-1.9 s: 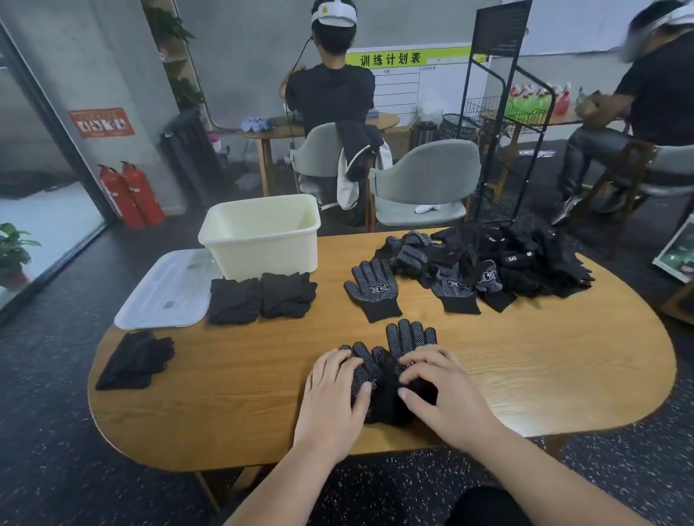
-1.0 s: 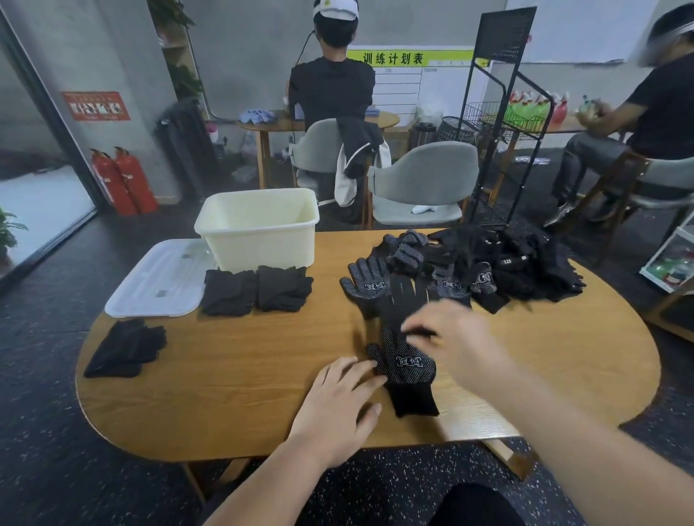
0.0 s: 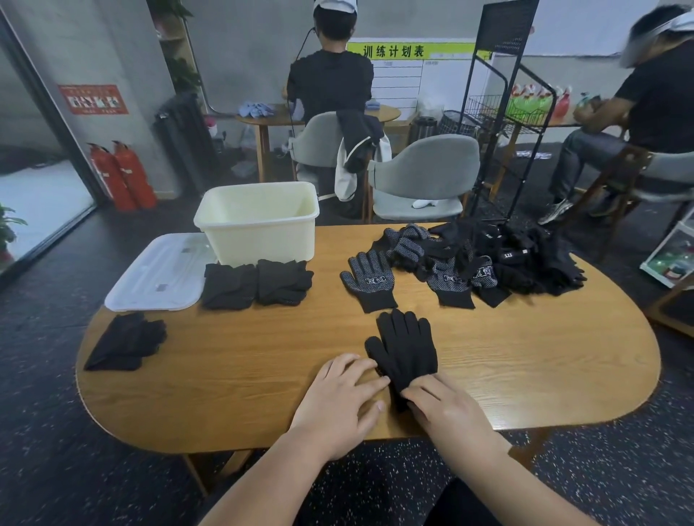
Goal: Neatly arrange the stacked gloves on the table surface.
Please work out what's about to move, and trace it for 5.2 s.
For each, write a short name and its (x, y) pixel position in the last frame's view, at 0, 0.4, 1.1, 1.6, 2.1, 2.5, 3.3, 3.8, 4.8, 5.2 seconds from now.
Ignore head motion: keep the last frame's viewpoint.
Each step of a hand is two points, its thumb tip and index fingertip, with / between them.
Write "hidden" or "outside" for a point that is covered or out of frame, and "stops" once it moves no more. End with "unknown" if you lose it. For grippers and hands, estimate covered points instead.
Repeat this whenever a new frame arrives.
black dotted work glove: (404, 349) (403, 347) (391, 352) (383, 354) (380, 359) (378, 355) (381, 352) (376, 350) (368, 351) (368, 340)
left hand: (381, 398)/(386, 373) (382, 396)/(383, 365) (387, 399)/(388, 375) (363, 376)/(364, 354) (378, 386)/(369, 365) (373, 383)/(365, 353) (373, 388)/(373, 375) (366, 374)/(360, 360) (348, 372)/(353, 366) (362, 377)/(364, 354)
right hand: (414, 402)/(404, 393) (411, 381)/(402, 368) (384, 340)/(390, 317) (363, 363)/(368, 326) (390, 384)/(384, 356) (394, 393)/(392, 376) (401, 383)/(399, 374) (398, 384)/(399, 377) (383, 361)/(383, 340) (371, 376)/(372, 337)

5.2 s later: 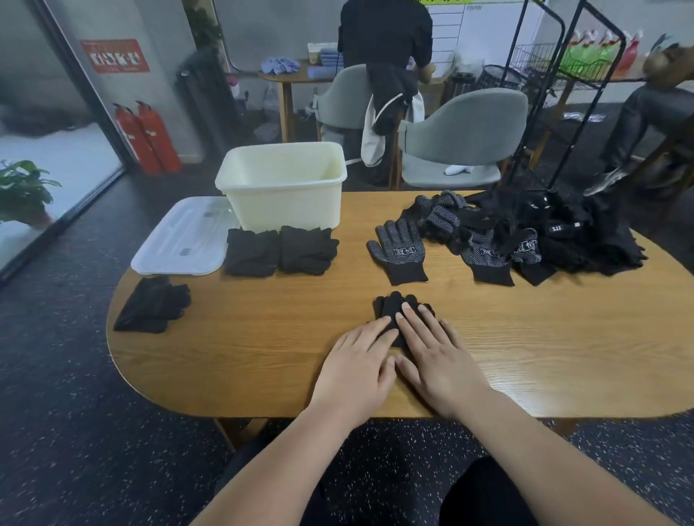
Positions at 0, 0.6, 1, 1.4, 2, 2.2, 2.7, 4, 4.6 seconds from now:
black dotted work glove: (397, 314) (382, 333) (305, 338) (246, 341) (227, 337) (200, 317) (159, 301) stops
left hand: (389, 354)/(392, 329) (371, 341)/(369, 336) (289, 340)/(285, 327) (228, 343)/(215, 321) (206, 332)/(207, 311) (190, 310)/(197, 290) (132, 308)/(143, 285) (356, 325)/(342, 289) (395, 322)/(385, 297)
right hand: (399, 353)/(401, 312) (414, 352)/(407, 326) (383, 353)/(375, 328) (306, 339)/(303, 317) (300, 338)/(299, 320) (300, 337)/(299, 319) (298, 339)/(298, 319) (381, 340)/(385, 318) (452, 298)/(463, 277)

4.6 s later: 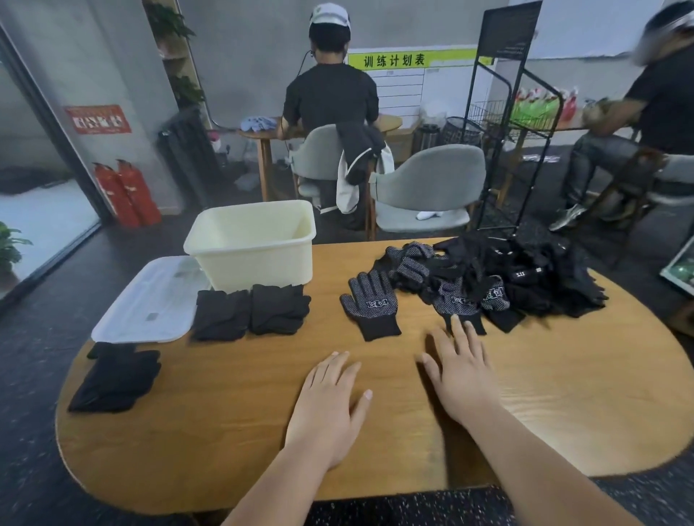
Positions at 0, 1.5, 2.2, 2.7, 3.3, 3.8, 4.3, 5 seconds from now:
black dotted work glove: (459, 307) (408, 287) (420, 281) stops
black dotted work glove: (498, 303) hidden (490, 307) (453, 336) (371, 285) (340, 343) stops
black dotted work glove: hidden hidden (409, 265) (409, 265) (409, 265) (409, 265) (411, 258) (428, 285)
left hand: (367, 385)/(357, 356) (365, 389)/(360, 368) (365, 387)/(359, 367) (365, 389)/(361, 369) (328, 372)/(312, 339) (352, 383)/(351, 361) (359, 384)/(356, 365) (357, 381)/(355, 360)
right hand: (425, 353)/(435, 330) (428, 251)/(412, 242) (469, 341)/(492, 317) (453, 372)/(432, 352) (390, 255)/(375, 241) (395, 364)/(379, 351) (395, 301)/(398, 277) (423, 327)/(427, 307)

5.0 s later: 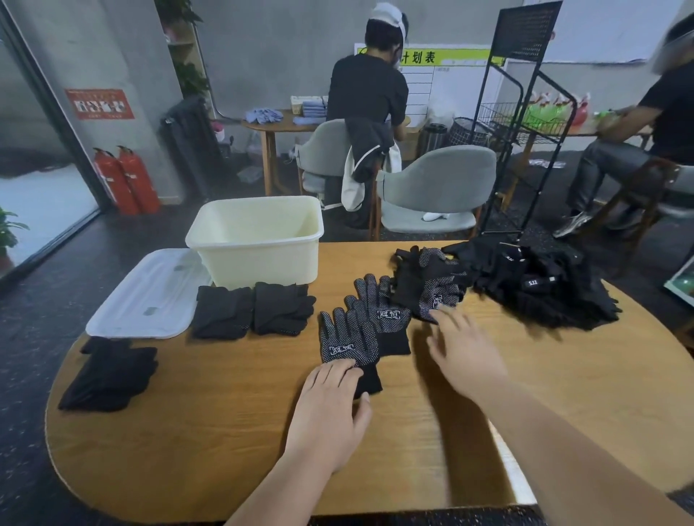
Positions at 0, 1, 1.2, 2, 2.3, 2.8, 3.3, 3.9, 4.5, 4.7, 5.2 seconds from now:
black dotted work glove: (348, 345) (344, 363) (332, 387) (332, 405) (331, 411) (327, 406) (328, 411) (360, 425) (397, 409) (424, 387) (408, 381)
black dotted work glove: (439, 291) (455, 365) (439, 401) (413, 424) (414, 434) (418, 438) (421, 443) (427, 504) stops
left hand: (364, 389)/(361, 366) (361, 403)/(357, 379) (349, 434)/(348, 409) (361, 445)/(344, 392) (360, 452)/(343, 396) (365, 448)/(359, 398) (350, 447)/(350, 441) (356, 428)/(349, 398) (366, 438)/(347, 392) (372, 446)/(354, 401) (377, 450)/(358, 404)
right hand: (433, 334)/(436, 314) (442, 402)/(440, 397) (419, 435)/(425, 432) (385, 441)/(392, 391) (387, 444)/(393, 393) (397, 436)/(387, 398) (411, 440)/(406, 427) (396, 446)/(402, 446) (415, 380)/(416, 375) (439, 346)/(434, 346) (420, 430)/(407, 417)

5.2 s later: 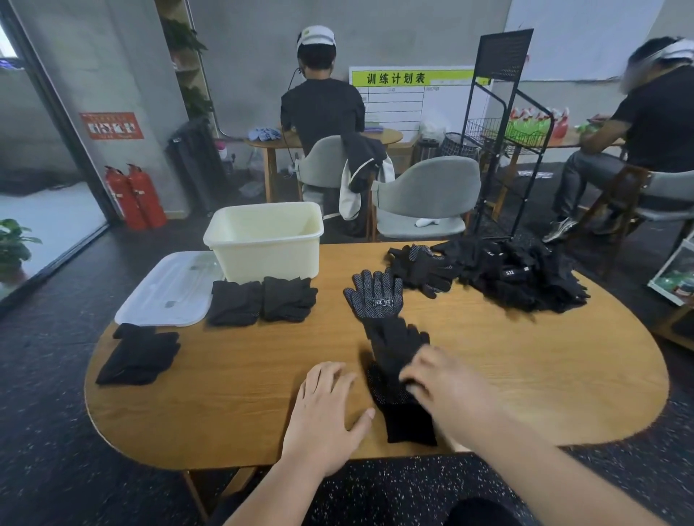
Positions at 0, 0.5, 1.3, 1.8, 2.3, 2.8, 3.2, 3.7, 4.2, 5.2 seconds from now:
black dotted work glove: (397, 347) (401, 361) (402, 375) (395, 378) (382, 384) (379, 389) (381, 387) (381, 383) (378, 381) (375, 374)
left hand: (372, 405)/(356, 372) (384, 419)/(371, 379) (389, 425)/(372, 385) (388, 429)/(386, 399) (369, 406)/(367, 386) (378, 416)/(369, 387) (375, 416)/(370, 398) (359, 408)/(369, 397) (357, 403)/(364, 391) (362, 405)/(361, 382)
right hand: (407, 386)/(397, 377) (420, 392)/(409, 373) (409, 438)/(401, 415) (391, 367)/(396, 341) (366, 379)/(374, 346) (386, 402)/(381, 371) (392, 427)/(395, 423) (392, 426)/(391, 416) (388, 430)/(388, 405) (392, 380)/(393, 359)

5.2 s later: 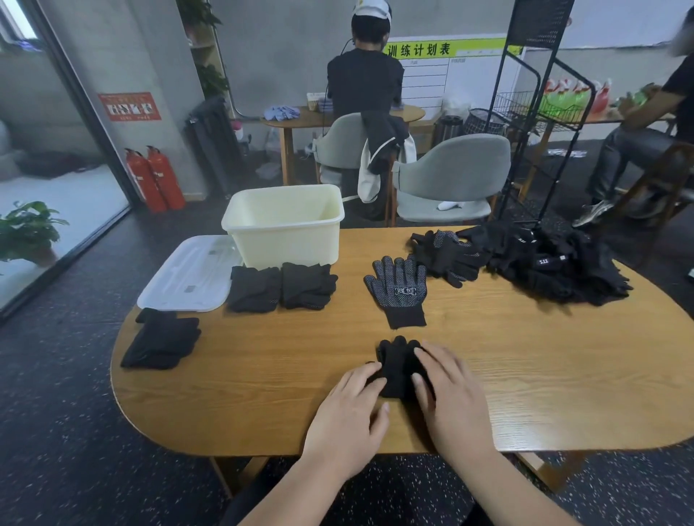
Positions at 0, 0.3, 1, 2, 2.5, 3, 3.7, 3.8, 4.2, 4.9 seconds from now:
black dotted work glove: (398, 368) (398, 365) (379, 391) (270, 395) (211, 361) (161, 339) (180, 331) (176, 331) (148, 328) (137, 330)
left hand: (385, 399)/(383, 374) (390, 401)/(389, 379) (359, 380)/(360, 375) (263, 390)/(244, 382) (203, 354)/(199, 339) (138, 348)/(142, 320) (163, 337)/(156, 323) (158, 338)/(150, 324) (173, 345)/(153, 324) (225, 344)/(205, 308)
right hand: (416, 374)/(417, 352) (398, 393)/(403, 352) (412, 389)/(405, 372) (314, 356)/(316, 344) (310, 358)/(316, 353) (307, 365)/(317, 355) (305, 364)/(316, 355) (305, 364)/(315, 354) (306, 363)/(316, 354) (310, 364)/(316, 346)

